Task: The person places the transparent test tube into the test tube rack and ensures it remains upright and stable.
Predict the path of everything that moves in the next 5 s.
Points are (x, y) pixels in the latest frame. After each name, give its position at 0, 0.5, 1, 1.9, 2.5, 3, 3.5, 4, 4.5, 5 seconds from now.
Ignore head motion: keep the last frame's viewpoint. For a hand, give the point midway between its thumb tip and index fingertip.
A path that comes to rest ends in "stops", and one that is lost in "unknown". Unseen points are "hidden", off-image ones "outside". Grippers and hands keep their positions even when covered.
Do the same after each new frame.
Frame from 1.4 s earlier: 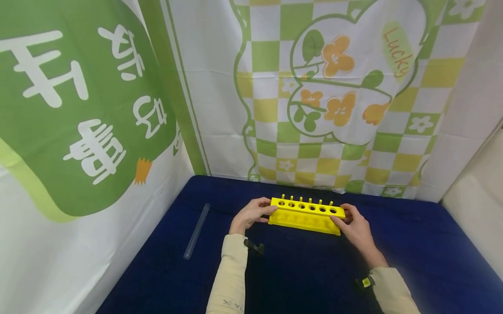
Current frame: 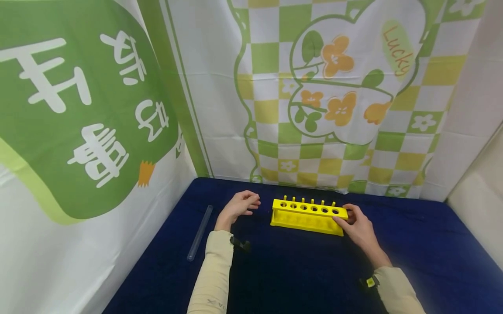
left hand: (252, 196) (237, 197) (230, 199) (217, 202) (208, 206) (202, 211) (199, 217) stops

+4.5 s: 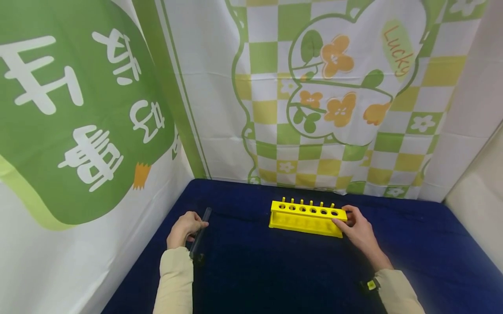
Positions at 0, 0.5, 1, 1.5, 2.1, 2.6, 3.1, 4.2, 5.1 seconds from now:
transparent test tube: (200, 234) (200, 233) (203, 227) (207, 220) (210, 218) (217, 208) (224, 201) (235, 197) (243, 197)
left hand: (198, 223) (199, 221) (200, 214) (201, 207) (205, 204) (209, 195) (214, 189) (225, 186) (232, 187)

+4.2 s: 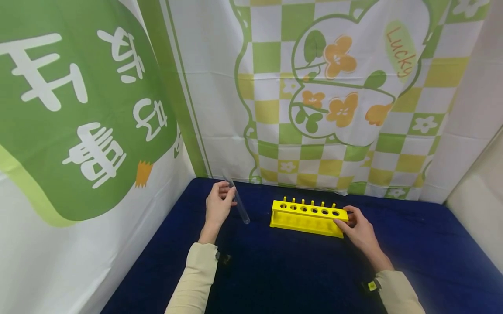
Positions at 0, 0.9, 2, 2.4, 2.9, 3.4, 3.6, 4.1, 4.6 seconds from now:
transparent test tube: (237, 196) (244, 196) (248, 193) (249, 193) (256, 190) (261, 187) (263, 185) (270, 182) (275, 181)
left hand: (227, 185) (234, 186) (241, 185) (241, 184) (247, 181) (253, 178) (254, 177) (261, 175) (266, 174)

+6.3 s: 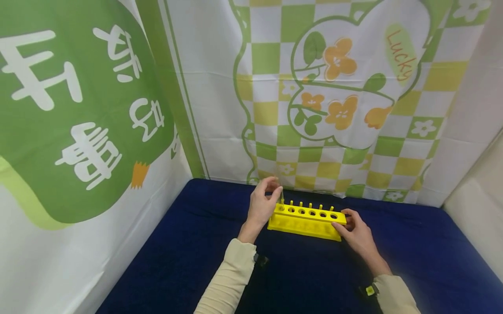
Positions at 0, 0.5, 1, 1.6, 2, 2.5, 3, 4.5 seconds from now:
transparent test tube: (279, 191) (281, 194) (282, 197) (282, 199) stops
left hand: (273, 183) (275, 185) (277, 187) (276, 189) (277, 191) (277, 194) (277, 193) (257, 185)
right hand: (328, 215) (328, 215) (328, 214) (328, 215) (328, 215) (328, 215) (328, 215) (339, 207)

